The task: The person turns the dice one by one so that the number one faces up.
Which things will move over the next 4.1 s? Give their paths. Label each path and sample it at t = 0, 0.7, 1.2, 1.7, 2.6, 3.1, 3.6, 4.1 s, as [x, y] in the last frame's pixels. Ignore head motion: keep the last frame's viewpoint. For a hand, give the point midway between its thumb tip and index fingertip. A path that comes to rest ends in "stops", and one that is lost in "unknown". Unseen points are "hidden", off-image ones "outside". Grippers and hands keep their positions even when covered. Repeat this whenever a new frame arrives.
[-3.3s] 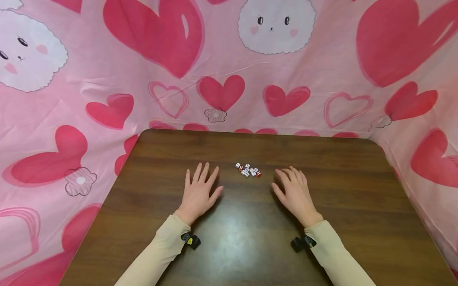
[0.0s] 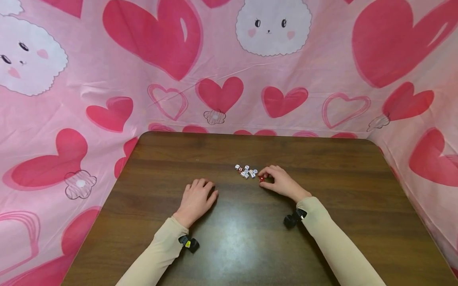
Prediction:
red die: [262, 179] [264, 190] [263, 202] stops
left hand: [215, 191] [216, 192] [218, 192] [228, 179] [239, 166] [238, 171] [236, 174] [236, 175]
right hand: [260, 182] [264, 194] [263, 206] stops

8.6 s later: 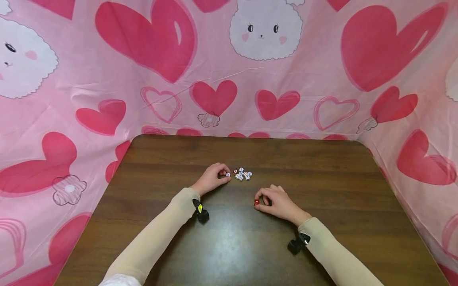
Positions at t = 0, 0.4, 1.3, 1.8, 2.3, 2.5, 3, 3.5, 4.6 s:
white die: [228, 175] [228, 174] [229, 175] [230, 176] [231, 176] [230, 176] [227, 177] [228, 182] [238, 198]
left hand: [230, 178] [230, 178] [230, 177] [230, 178] [232, 179] [231, 180] [230, 180] [228, 185] [239, 201]

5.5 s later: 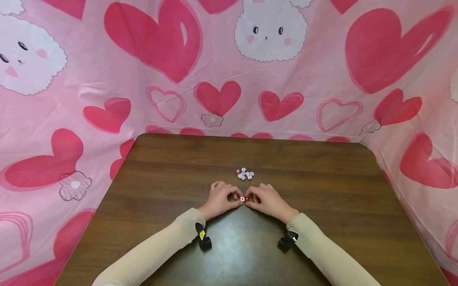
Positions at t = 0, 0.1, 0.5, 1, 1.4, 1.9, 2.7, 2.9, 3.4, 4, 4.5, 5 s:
right hand: [246, 204] [246, 204] [247, 199] [254, 174] [250, 174] [251, 174] [253, 177] stops

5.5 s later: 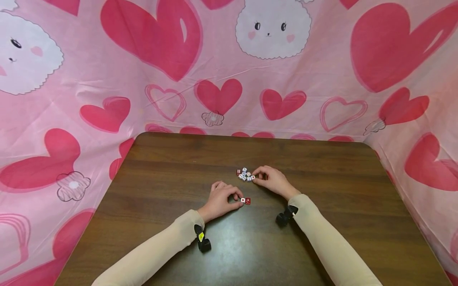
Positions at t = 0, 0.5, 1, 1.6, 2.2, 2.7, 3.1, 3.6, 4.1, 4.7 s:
white die: [253, 177] [253, 179] [254, 191] [252, 201] stops
left hand: [243, 204] [243, 204] [242, 204] [243, 204] [243, 203] [240, 196] [237, 178] [240, 170] [236, 176] [236, 179]
right hand: [253, 179] [254, 182] [255, 195] [253, 206] stops

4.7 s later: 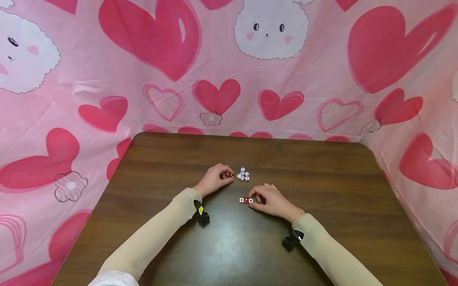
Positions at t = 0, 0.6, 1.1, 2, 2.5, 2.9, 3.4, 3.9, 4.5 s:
red die: [232, 175] [233, 177] [232, 178] [235, 197] stops
left hand: [234, 179] [234, 180] [234, 181] [236, 201] stops
right hand: [249, 204] [249, 204] [249, 204] [252, 204] [252, 204] [250, 203] [252, 185] [247, 179] [246, 180]

